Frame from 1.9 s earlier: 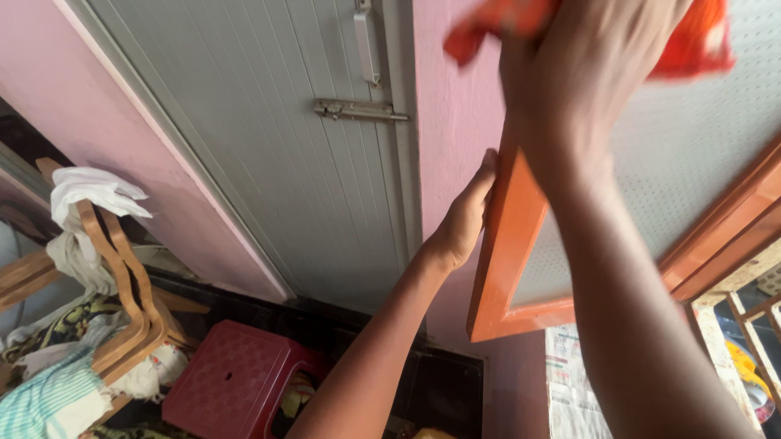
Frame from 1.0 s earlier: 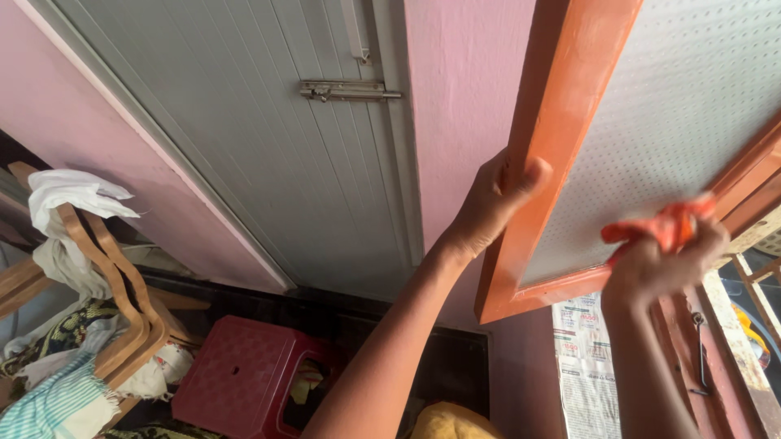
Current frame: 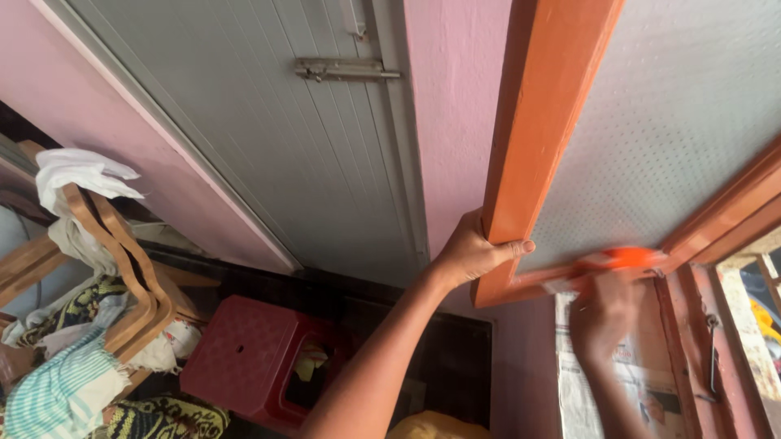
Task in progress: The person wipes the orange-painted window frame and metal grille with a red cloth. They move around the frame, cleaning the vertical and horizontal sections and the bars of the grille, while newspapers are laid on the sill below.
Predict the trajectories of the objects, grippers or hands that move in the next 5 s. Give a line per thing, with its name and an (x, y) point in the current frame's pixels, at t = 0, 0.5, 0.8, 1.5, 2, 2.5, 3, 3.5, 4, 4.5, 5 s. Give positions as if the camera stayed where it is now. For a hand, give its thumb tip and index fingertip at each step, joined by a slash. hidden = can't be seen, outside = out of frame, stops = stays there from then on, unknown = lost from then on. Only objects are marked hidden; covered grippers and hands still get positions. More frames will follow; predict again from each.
red-orange cloth: (616, 262) (586, 290) (599, 297) (730, 233) outside outside (618, 167) (673, 80) outside outside (571, 119)
orange-framed frosted glass window shutter: (653, 122) (659, 125) (650, 141) (656, 141) (662, 128) (659, 105) (705, 72) outside outside outside (704, 9)
left hand: (529, 250)/(519, 239) (527, 268)/(518, 256) (521, 270)/(514, 260) (523, 279)/(516, 270) (537, 244)/(524, 238) (539, 214)/(529, 217) (534, 219)/(529, 208) (520, 204)/(528, 189) (507, 75)/(557, 81) (479, 49)/(569, 89) (493, 59)/(574, 95)
right hand: (595, 280)/(586, 268) (553, 266)/(579, 257) (576, 261)/(576, 261) (699, 182)/(697, 181) outside outside (578, 169)/(604, 141) (715, 37)/outside outside outside (493, 57)/(494, 28)

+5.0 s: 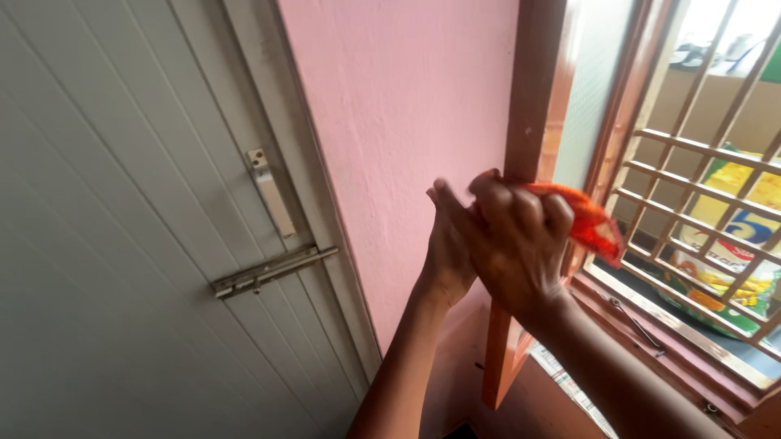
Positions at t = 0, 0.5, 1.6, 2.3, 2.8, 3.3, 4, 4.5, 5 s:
red-orange cloth: (576, 213) (493, 301) (513, 320) (540, 238) (609, 113) (606, 175) (536, 312) (551, 285) (479, 376)
orange-framed frosted glass window shutter: (580, 122) (569, 160) (539, 218) (526, 183) (533, 154) (548, 162) (544, 191) (526, 206) (521, 231)
left hand: (433, 189)/(505, 193) (441, 208)/(514, 217) (523, 260)/(508, 229) (515, 269)/(509, 278) (525, 260)/(519, 274) (536, 266)/(528, 281) (538, 262)/(523, 264) (515, 277)/(504, 279) (497, 319)/(486, 312)
right hand: (460, 189)/(455, 168) (489, 303)/(503, 282) (527, 315)/(549, 287) (543, 222)/(557, 202) (596, 120)/(620, 115) (623, 169)/(619, 157) (519, 321)/(526, 307) (540, 283)/(546, 280) (494, 352)/(471, 345)

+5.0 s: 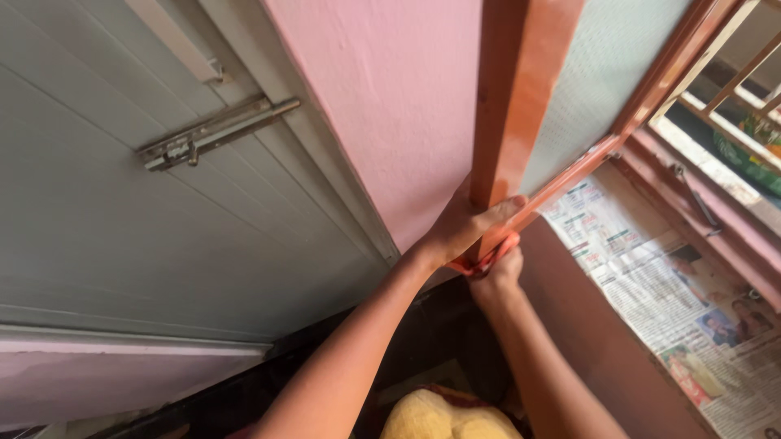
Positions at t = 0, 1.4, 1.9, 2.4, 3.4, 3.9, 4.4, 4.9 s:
red-orange cloth: (491, 256) (523, 221) (743, 283) outside hidden outside outside outside
orange-framed frosted glass window shutter: (592, 73) (591, 85) (763, 126) outside outside outside stops
left hand: (521, 204)/(510, 190) (514, 213)/(513, 209) (644, 257)/(649, 246) outside outside (731, 249)/(748, 236) (696, 216)/(711, 192) outside
right hand: (513, 232)/(488, 222) (510, 225)/(521, 212) (707, 283)/outside outside unknown

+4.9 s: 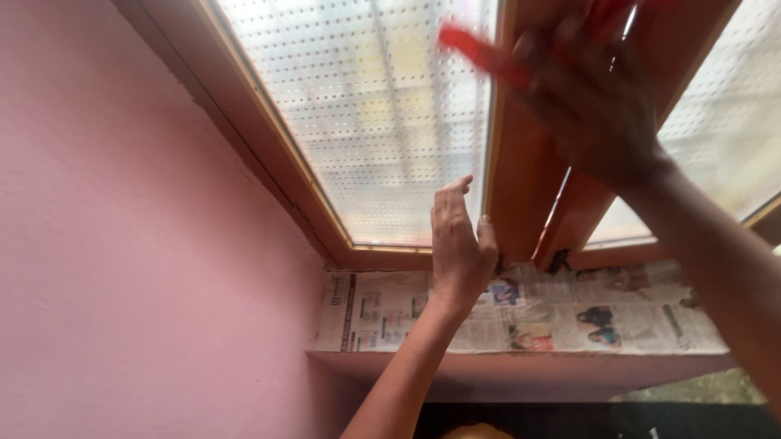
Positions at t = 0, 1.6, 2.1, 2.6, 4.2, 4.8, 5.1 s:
red-orange cloth: (525, 61) outside (508, 180) (519, 311) (488, 275) (468, 282) (459, 278)
orange-framed frosted glass window shutter: (384, 104) (324, 23) (361, 54) (391, 79) (421, 91) (400, 86) (395, 101)
left hand: (479, 219)/(469, 181) outside unknown
right hand: (530, 124)/(507, 98) (479, 22)/outside (527, 211)/(508, 193) (532, 276)/(526, 280) (504, 250)/(499, 259) (485, 270)/(466, 270) (484, 264)/(493, 262)

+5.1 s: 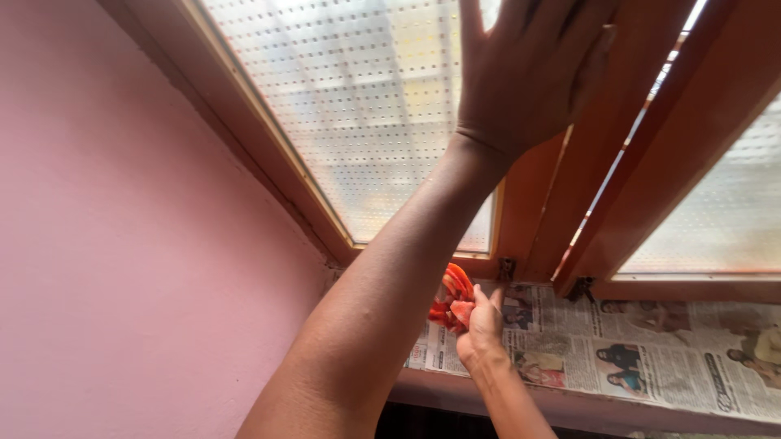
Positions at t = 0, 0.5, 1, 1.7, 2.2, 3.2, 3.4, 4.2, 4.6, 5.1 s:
red-orange cloth: (453, 299) (460, 293) (483, 328) (492, 312) (488, 330) (477, 339) (494, 332) (500, 331) (481, 321) (487, 296)
orange-framed frosted glass window shutter: (366, 104) (372, 110) (368, 104) (368, 86) (367, 103) (356, 98) stops
left hand: (601, 28)/outside (599, 27)/outside (595, 29)/outside (603, 30)/outside (638, 13)/outside (567, 177)/(563, 86) (504, 242)/(489, 182) (446, 336)/(448, 318) (438, 314)/(440, 308) (476, 280)/(490, 283)
right hand: (480, 287)/(494, 285) (485, 273)/(457, 273) (509, 300)/(492, 304) (508, 276)/(513, 291) (510, 283)/(508, 285) (496, 286)/(483, 305) (500, 277)/(489, 306) (507, 276)/(508, 306) (491, 277)/(488, 293) (495, 252)/(504, 262)

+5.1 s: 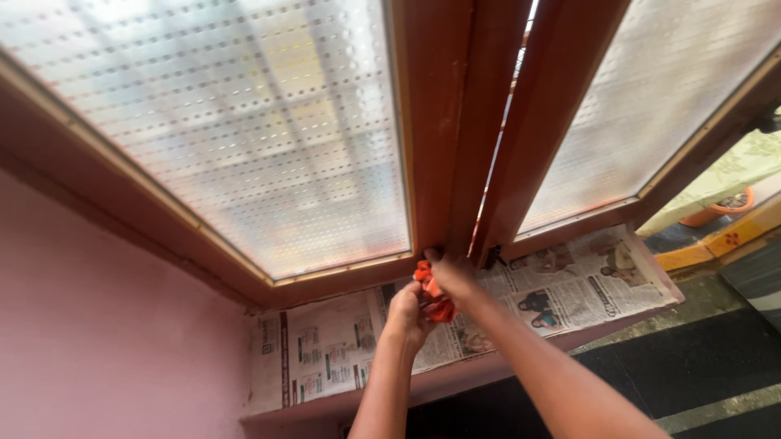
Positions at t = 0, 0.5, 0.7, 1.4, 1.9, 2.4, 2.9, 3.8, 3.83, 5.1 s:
red-orange cloth: (432, 293) (484, 343) (464, 323) (454, 293) (453, 293) (444, 293) (447, 295) (470, 281) (482, 278) outside
orange-framed frosted glass window shutter: (269, 128) (316, 117) (359, 113) (393, 124) (387, 119) (377, 111) (373, 121) outside outside outside
left hand: (419, 281)/(432, 279) (430, 253)/(442, 253) (441, 248)/(450, 256) (456, 246)/(453, 252) (456, 245)/(452, 250) (452, 244)/(449, 248) (452, 245)/(444, 253) (459, 250)/(442, 258) (457, 250)/(440, 259) outside
right hand: (427, 249)/(437, 255) (482, 307)/(479, 290) (470, 290)/(464, 272) (463, 263)/(449, 265) (455, 261)/(457, 265) (455, 262)/(447, 262) (451, 258)/(446, 264) (460, 244)/(466, 246) (461, 243)/(467, 245) outside

